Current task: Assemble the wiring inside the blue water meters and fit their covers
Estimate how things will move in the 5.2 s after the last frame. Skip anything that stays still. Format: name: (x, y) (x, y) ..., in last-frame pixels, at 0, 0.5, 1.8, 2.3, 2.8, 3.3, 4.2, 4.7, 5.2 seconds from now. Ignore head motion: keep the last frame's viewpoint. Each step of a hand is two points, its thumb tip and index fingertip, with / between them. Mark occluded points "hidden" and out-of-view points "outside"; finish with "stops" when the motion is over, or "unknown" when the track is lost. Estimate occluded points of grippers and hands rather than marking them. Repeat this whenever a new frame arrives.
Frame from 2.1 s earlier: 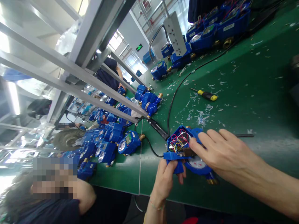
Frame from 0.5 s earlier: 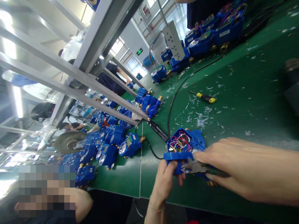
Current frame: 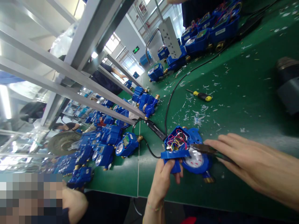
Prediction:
black-handled cutting pliers: (211, 152) (199, 155) (198, 154) (197, 154) (208, 152) (201, 153) (199, 155) (233, 137) (223, 150)
left hand: (172, 157)/(181, 164) (174, 159)/(180, 172) (173, 159)/(180, 165) (173, 158)/(179, 165) (172, 158)/(179, 163) (173, 158)/(180, 169) (175, 158)/(180, 174) (175, 156)/(183, 167) (174, 156)/(182, 162)
right hand: (226, 156)/(207, 145) (208, 153)/(189, 142) (208, 149)/(193, 142) (212, 154)/(194, 143) (212, 149)/(199, 138) (209, 150)/(195, 143) (212, 153)/(197, 144) (222, 150)/(221, 133) unknown

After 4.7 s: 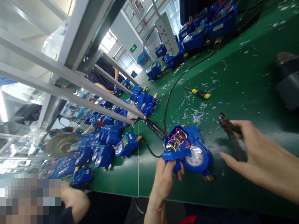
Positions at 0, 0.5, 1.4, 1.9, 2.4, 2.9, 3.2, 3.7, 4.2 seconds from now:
blue meter cover: (176, 154) (175, 154) (175, 157) (175, 158) (175, 159) (174, 159) stops
black-handled cutting pliers: (232, 135) (223, 149) (205, 175) (204, 174) (203, 175) (202, 175) (201, 174) (200, 173) (203, 174)
left hand: (174, 156)/(182, 166) (174, 156)/(182, 161) (173, 161)/(184, 170) (172, 161)/(184, 171) (173, 166)/(184, 169) (172, 166)/(183, 172) (171, 165)/(182, 171) (170, 163)/(180, 168) (170, 162)/(183, 171)

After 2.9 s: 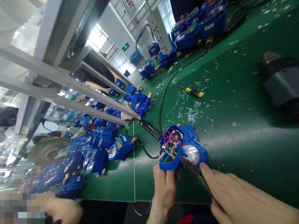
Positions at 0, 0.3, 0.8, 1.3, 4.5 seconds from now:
black-handled cutting pliers: (199, 175) (198, 174) (197, 173) (201, 175) (258, 126)
left hand: (169, 168)/(180, 173) (168, 167)/(179, 172) (167, 165)/(177, 169) (167, 164)/(180, 172) (279, 125)/(270, 122)
right hand: (219, 192)/(197, 168) (217, 190)/(196, 168) (211, 184)/(193, 166) (220, 184)/(201, 169) unknown

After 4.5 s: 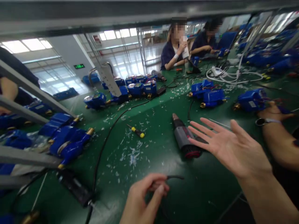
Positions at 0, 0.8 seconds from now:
left hand: (175, 186)/(175, 178) (179, 183)/(185, 188)
right hand: (229, 118)/(203, 118) (216, 158)/(184, 151)

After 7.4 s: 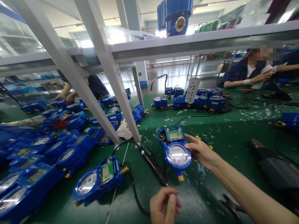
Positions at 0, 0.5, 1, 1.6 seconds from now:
blue water meter with LCD board: (175, 148) (202, 206) stops
right hand: (183, 145)/(182, 135) (210, 196)/(197, 169) (206, 198)/(190, 179) (208, 196)/(190, 178)

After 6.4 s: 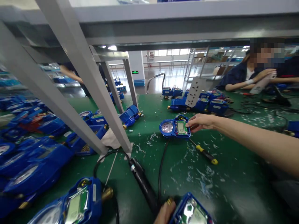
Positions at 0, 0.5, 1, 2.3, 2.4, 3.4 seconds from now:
blue water meter with LCD board: (175, 128) (208, 174) (207, 172) (216, 179) (212, 179) (221, 191)
right hand: (184, 127)/(186, 126) (232, 180)/(220, 175) (223, 201)/(215, 150) (215, 199)/(210, 160) (215, 198)/(210, 161) (217, 206)/(216, 169)

